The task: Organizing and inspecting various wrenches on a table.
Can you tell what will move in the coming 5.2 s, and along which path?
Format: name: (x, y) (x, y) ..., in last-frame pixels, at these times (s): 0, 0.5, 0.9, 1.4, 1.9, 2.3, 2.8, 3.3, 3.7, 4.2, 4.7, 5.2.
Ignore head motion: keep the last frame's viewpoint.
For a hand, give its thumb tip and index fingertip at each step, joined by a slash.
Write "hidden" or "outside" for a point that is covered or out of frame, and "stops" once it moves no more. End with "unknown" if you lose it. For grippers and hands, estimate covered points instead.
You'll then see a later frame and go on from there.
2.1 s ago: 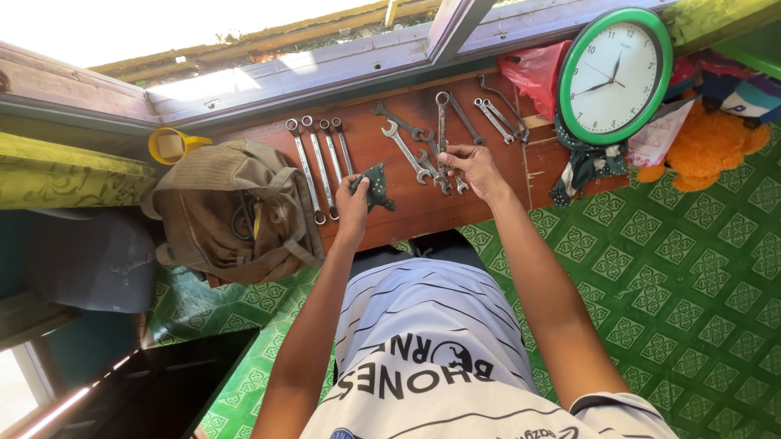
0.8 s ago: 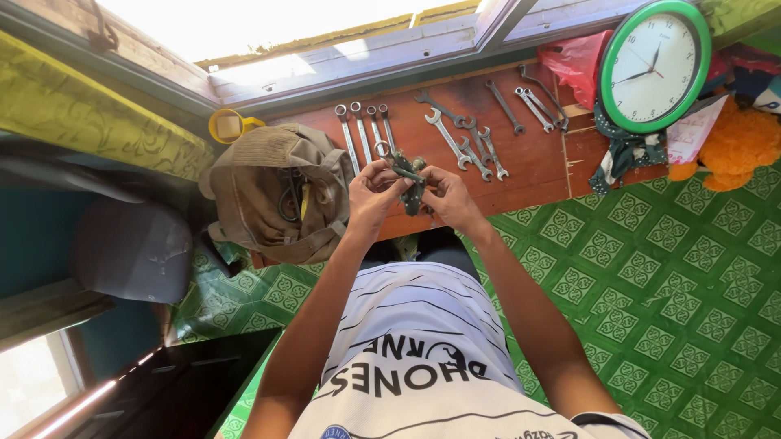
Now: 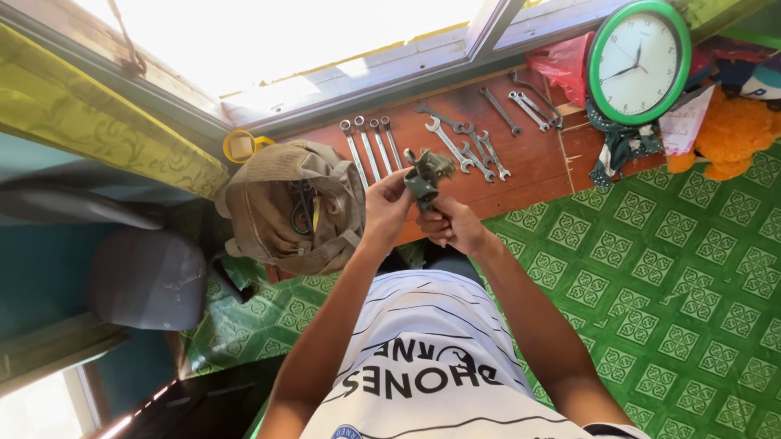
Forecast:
large tarnished combination wrench: (425, 195) (413, 189) (423, 181) (428, 203) (417, 199) (396, 179) (418, 148) (496, 129) (497, 123) (495, 126) (508, 124) (466, 140)
small dark green polka-dot rag: (426, 178) (410, 180) (414, 166) (417, 183) (413, 183) (406, 182) (442, 182) (475, 184) (462, 185) (467, 198) (467, 186) (435, 197)
left hand: (414, 182)/(416, 168) (405, 177)/(406, 171) (409, 168)/(412, 163) (418, 180)/(419, 169) (406, 179)/(408, 173) (397, 179)/(396, 171) (431, 175)/(435, 161) (477, 175)/(476, 162) (465, 187)/(463, 178) (467, 198)/(468, 194) (477, 195)/(474, 186) (449, 204)/(437, 197)
right hand: (435, 193)/(441, 218) (436, 198)/(436, 226) (443, 201)/(429, 215) (447, 203)/(444, 235) (434, 211)/(428, 230) (422, 199)/(408, 204) (457, 175)/(454, 184) (499, 126)/(487, 125) (491, 148)/(479, 129) (491, 157)/(473, 129) (498, 156)/(484, 124) (455, 170)/(448, 146)

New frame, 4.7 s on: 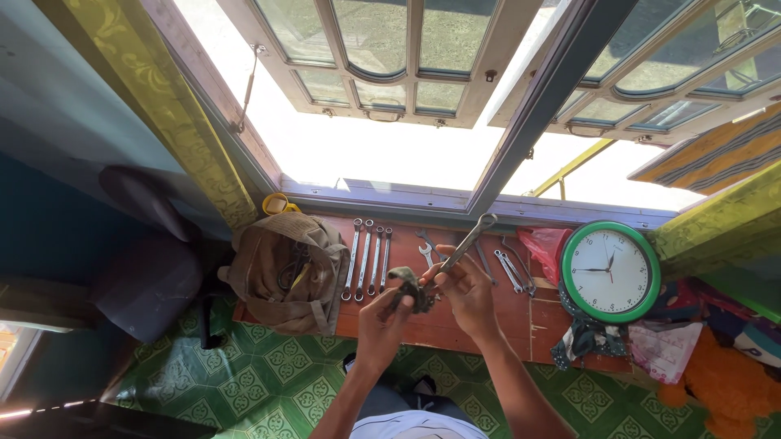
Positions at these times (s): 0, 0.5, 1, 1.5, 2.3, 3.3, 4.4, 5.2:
large tarnished combination wrench: (453, 256) (417, 255) (390, 239) (380, 239) (381, 244) (383, 236) (369, 234) (367, 231)
small dark green polka-dot rag: (408, 290) (377, 287) (354, 259) (342, 268) (344, 272) (332, 251) (337, 270) (360, 250)
left hand: (411, 300)/(414, 294) (384, 296)/(381, 288) (359, 275)/(355, 256) (349, 267)/(344, 264) (351, 276)/(348, 268) (328, 257)/(337, 251) (348, 271)/(349, 262) (366, 251)/(366, 231)
right hand: (435, 275)/(437, 249) (401, 273)/(404, 254) (380, 254)/(382, 239) (366, 255)/(370, 240) (363, 261)/(367, 245) (364, 247)/(383, 223) (357, 249)/(364, 229) (365, 250)/(385, 221)

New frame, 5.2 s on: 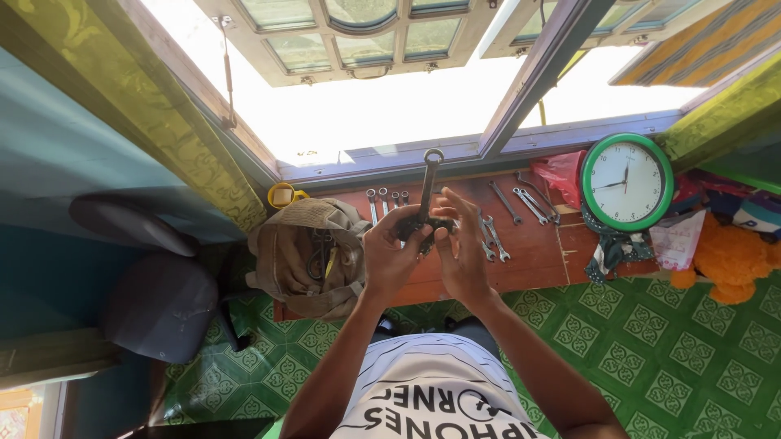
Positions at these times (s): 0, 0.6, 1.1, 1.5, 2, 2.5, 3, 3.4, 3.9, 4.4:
large tarnished combination wrench: (425, 207) (418, 212) (415, 234) (428, 228) (428, 230) (442, 238) (482, 225) (484, 229) (494, 234) (498, 257)
small dark green polka-dot rag: (422, 228) (428, 221) (408, 209) (391, 218) (382, 246) (419, 249) (448, 236) (469, 237) (481, 252) (499, 258)
left hand: (429, 228)/(423, 208) (429, 227)/(418, 211) (414, 217)/(400, 194) (395, 227)/(390, 212) (398, 247)/(399, 231) (423, 253)/(427, 238) (454, 242)/(457, 224) (479, 238)/(477, 226) (478, 245)/(487, 229) (500, 252)/(493, 242)
right hand: (439, 228)/(445, 192) (439, 242)/(425, 224) (427, 258)/(418, 264) (465, 236)/(460, 231) (455, 219)/(462, 216) (455, 232)/(455, 227) (499, 209)/(504, 203) (488, 226)/(492, 220) (500, 224)/(506, 223) (508, 218)/(494, 208)

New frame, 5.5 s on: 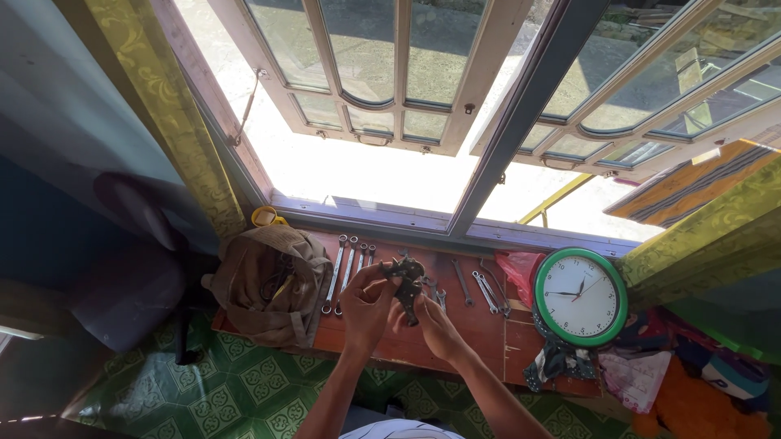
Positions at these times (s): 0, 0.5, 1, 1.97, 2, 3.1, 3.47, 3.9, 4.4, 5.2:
large tarnished combination wrench: (406, 299) (388, 281) (357, 276) (322, 278) (319, 278) (311, 333) (299, 362) (297, 366) (316, 380) (381, 405)
small dark green polka-dot rag: (405, 282) (377, 267) (347, 263) (318, 264) (315, 264) (303, 320) (297, 361) (308, 396) (310, 428) (337, 404)
left hand: (396, 281)/(390, 263) (360, 268)/(357, 253) (335, 262)/(330, 247) (314, 268)/(314, 242) (312, 268)/(312, 242) (300, 319)/(305, 298) (293, 353)/(298, 340) (298, 379)/(307, 361) (310, 406)/(324, 396) (337, 418)/(340, 392)
right hand: (421, 295)/(397, 308) (402, 298)/(407, 304) (370, 290)/(373, 299) (331, 295)/(326, 282) (329, 296)/(322, 287) (315, 354)/(313, 356) (304, 396)/(301, 384) (317, 416)/(311, 412) (350, 411)/(347, 397) (385, 403)/(394, 394)

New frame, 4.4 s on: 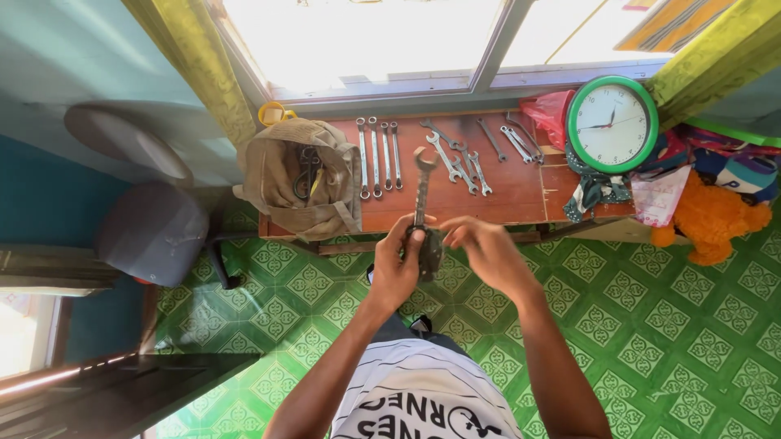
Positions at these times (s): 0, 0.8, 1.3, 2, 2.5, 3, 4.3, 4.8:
large tarnished combination wrench: (420, 207) (482, 221) (465, 196) (440, 119) (441, 82) (439, 111) (493, 76) (480, 61)
small dark green polka-dot rag: (426, 250) (437, 234) (415, 221) (403, 162) (374, 121) (403, 104) (448, 98) (434, 81)
left hand: (421, 231)/(431, 221) (440, 245)/(437, 224) (425, 220)/(424, 218) (413, 157)/(412, 167) (369, 120)/(377, 117) (392, 107)/(396, 97) (418, 80)/(425, 103) (433, 77)/(424, 93)
right hand: (454, 234)/(443, 228) (487, 217)/(493, 208) (469, 194)/(470, 188) (447, 114)/(443, 104) (444, 80)/(451, 66) (436, 102)/(432, 105) (482, 79)/(481, 83) (475, 66)/(475, 66)

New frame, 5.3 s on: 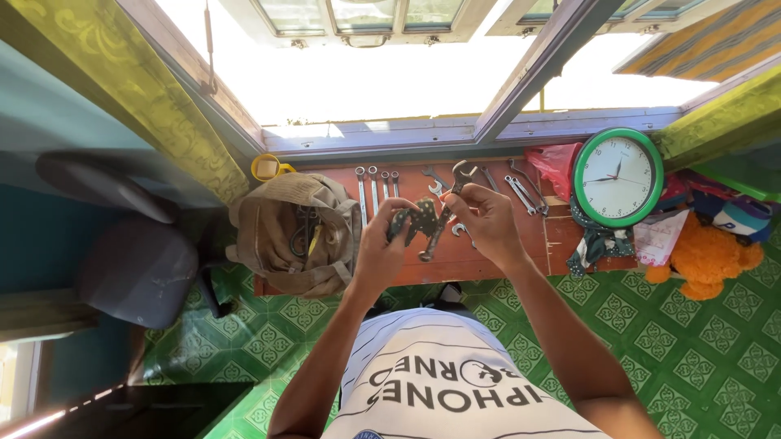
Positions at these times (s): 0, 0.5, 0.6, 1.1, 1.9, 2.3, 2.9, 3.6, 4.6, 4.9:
large tarnished combination wrench: (445, 211) (426, 216) (416, 217) (415, 218) (393, 226) (386, 226) (382, 227) (378, 227) (372, 226) (373, 222)
small dark green polka-dot rag: (416, 219) (392, 228) (386, 233) (372, 238) (381, 233) (372, 232) (374, 233) (377, 221) (365, 225) (370, 221)
left hand: (409, 219)/(411, 211) (387, 248)/(378, 203) (384, 244)/(378, 203) (384, 247)/(379, 224) (372, 228)/(379, 234) (370, 230)/(375, 230) (372, 231)/(376, 230) (365, 233)/(367, 224) (368, 224)/(367, 223) (373, 219)/(366, 205)
right hand: (449, 199)/(448, 206) (435, 207)/(427, 205) (433, 208)/(425, 207) (447, 206)/(437, 202) (428, 229)/(434, 198) (422, 230)/(413, 214) (418, 236)/(399, 224) (412, 242)/(398, 229) (399, 242)/(395, 228) (397, 243)/(392, 231)

